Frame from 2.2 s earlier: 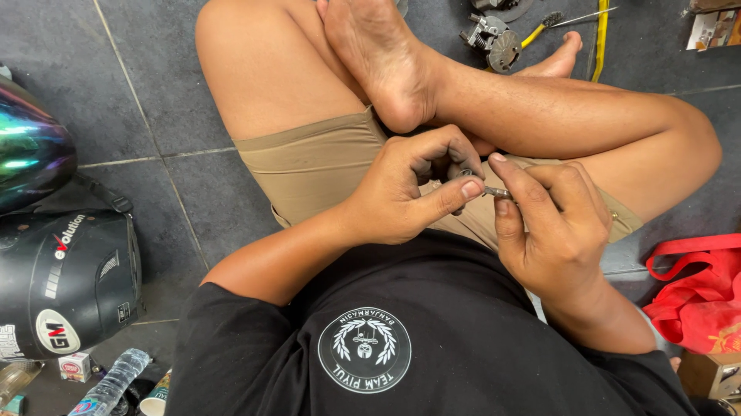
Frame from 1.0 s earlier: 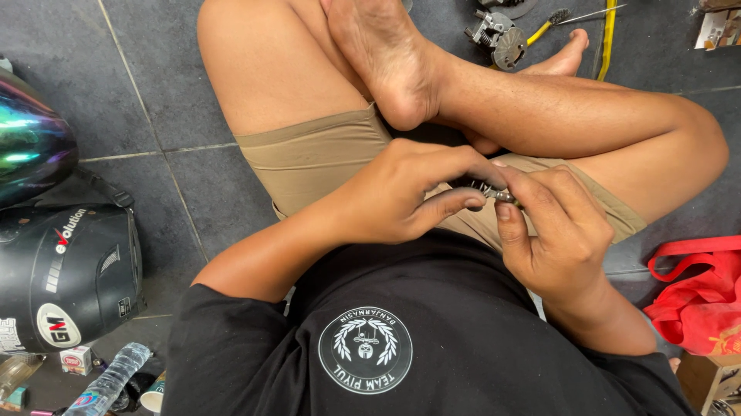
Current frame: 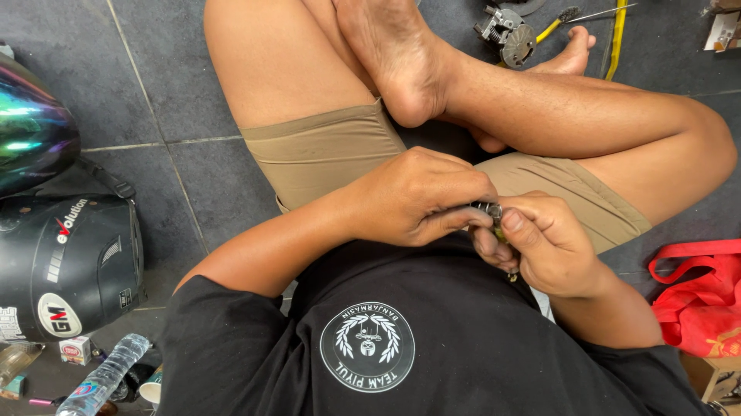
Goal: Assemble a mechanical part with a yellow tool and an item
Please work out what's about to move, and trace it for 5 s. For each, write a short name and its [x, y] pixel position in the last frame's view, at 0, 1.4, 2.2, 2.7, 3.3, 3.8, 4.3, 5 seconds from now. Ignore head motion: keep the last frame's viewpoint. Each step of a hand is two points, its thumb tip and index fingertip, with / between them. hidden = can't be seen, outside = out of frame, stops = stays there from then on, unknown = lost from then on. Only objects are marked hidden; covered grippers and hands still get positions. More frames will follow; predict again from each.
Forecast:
small metal coil spring: [484, 208] [453, 217] [455, 232] [452, 238] [438, 219] [468, 189] [394, 87] [394, 86]
yellow-handled metal tool: [500, 233] [471, 225] [473, 236] [468, 242] [636, 199] [548, 162] [455, 21] hidden
left hand: [487, 221]/[485, 215] [469, 230]/[474, 206] [468, 239]/[470, 228] [465, 248]/[461, 246] [449, 232]/[458, 230] [461, 198]/[479, 189] [405, 96]/[405, 86] [404, 90]/[404, 83]
right hand: [506, 213]/[489, 250] [482, 211]/[477, 255] [471, 233]/[471, 235] [475, 242]/[475, 272] [655, 200]/[617, 196] [539, 156]/[535, 153] [456, 35]/[469, 38] [372, 4]/outside

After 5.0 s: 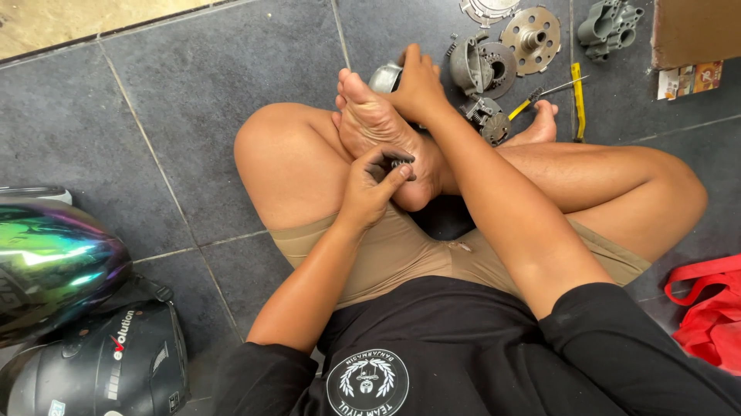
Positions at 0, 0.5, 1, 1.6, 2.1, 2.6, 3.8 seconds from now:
small metal coil spring: [399, 163] [368, 125] [423, 150] [441, 136] [438, 134] [458, 169] hidden
grey metal housing with round toothed plate: [388, 79] [404, 168] [495, 303] [521, 302] [521, 288] [531, 249] [543, 260]
left hand: [409, 166]/[408, 159] [359, 136]/[385, 141] [408, 148]/[444, 151] [422, 128]/[459, 137] [419, 132]/[452, 136] [444, 169]/[457, 162] [482, 231]/[485, 224]
right hand: [366, 92]/[401, 67] [408, 174]/[421, 168] [506, 272]/[532, 150] [498, 269]/[546, 185] [493, 256]/[533, 178] [500, 226]/[535, 172] [488, 229]/[537, 185]

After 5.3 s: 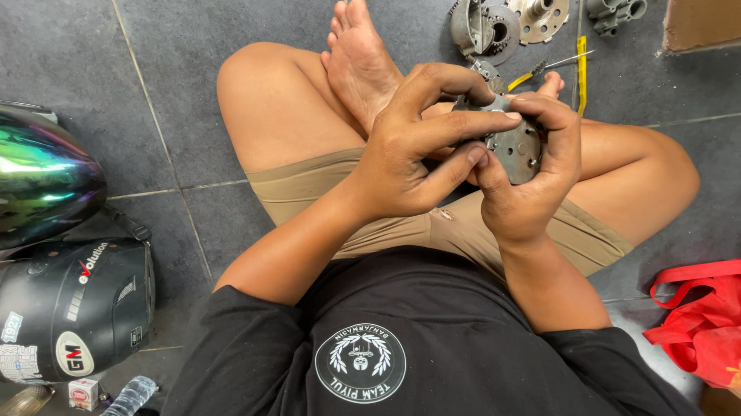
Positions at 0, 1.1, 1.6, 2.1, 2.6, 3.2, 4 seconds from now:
small metal coil spring: hidden hidden [466, 198] [467, 212] hidden hidden [520, 175]
grey metal housing with round toothed plate: [505, 141] [455, 177] [435, 156] [445, 165] [450, 168] [466, 163] [487, 185]
left hand: [480, 135]/[512, 118] [468, 147]/[495, 110] [418, 116]/[440, 85] [428, 138]/[449, 95] [434, 144]/[451, 85] [458, 150]/[469, 53] [497, 184]/[492, 50]
right hand: [486, 150]/[518, 109] [492, 145]/[510, 124] [485, 188]/[474, 182] [476, 204]/[468, 151] [522, 277]/[496, 269] [525, 296]/[515, 303] [526, 170]/[549, 173]

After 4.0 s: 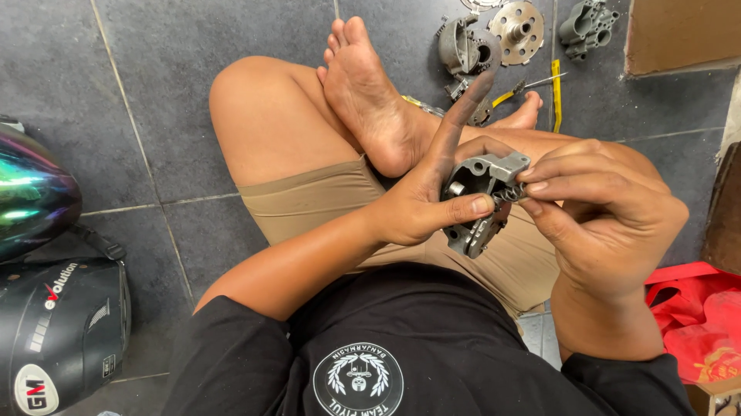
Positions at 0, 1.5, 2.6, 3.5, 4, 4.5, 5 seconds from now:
small metal coil spring: [509, 193] [488, 184] hidden [504, 208] [497, 212] [494, 225] [490, 224]
grey metal housing with round toothed plate: [482, 202] [467, 207] [469, 208] [486, 211] [479, 211] [477, 220] [472, 218]
left hand: [492, 202]/[481, 79] [480, 199]/[470, 99] [488, 196]/[475, 97] [503, 215]/[508, 107] [500, 223]/[496, 114] [502, 239]/[505, 113] [484, 223]/[485, 101]
right hand: [515, 188]/[536, 191] [492, 180]/[505, 184] [511, 186]/[511, 196] [518, 211]/[530, 200] [521, 202]/[536, 199] [514, 229]/[527, 191] [496, 211]/[515, 185]

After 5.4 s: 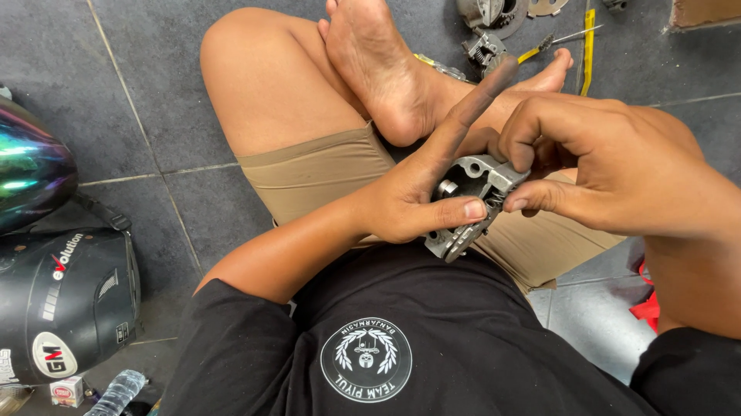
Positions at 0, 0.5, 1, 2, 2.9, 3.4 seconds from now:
small metal coil spring: [494, 201] [483, 151] [481, 116] [488, 120] hidden hidden
grey metal housing with round toothed plate: [472, 205] [475, 168] [491, 151] [498, 145] [502, 155] [450, 100]
left hand: [492, 208]/[503, 72] [459, 175]/[480, 43] [442, 111]/[495, 69] [483, 146]/[501, 59] [473, 147]/[509, 80] [418, 72]/[445, 37]
right hand: [503, 201]/[533, 168] [502, 226]/[547, 129] [466, 223]/[530, 128] [480, 216]/[537, 117] [472, 218]/[558, 143] [451, 175]/[506, 110]

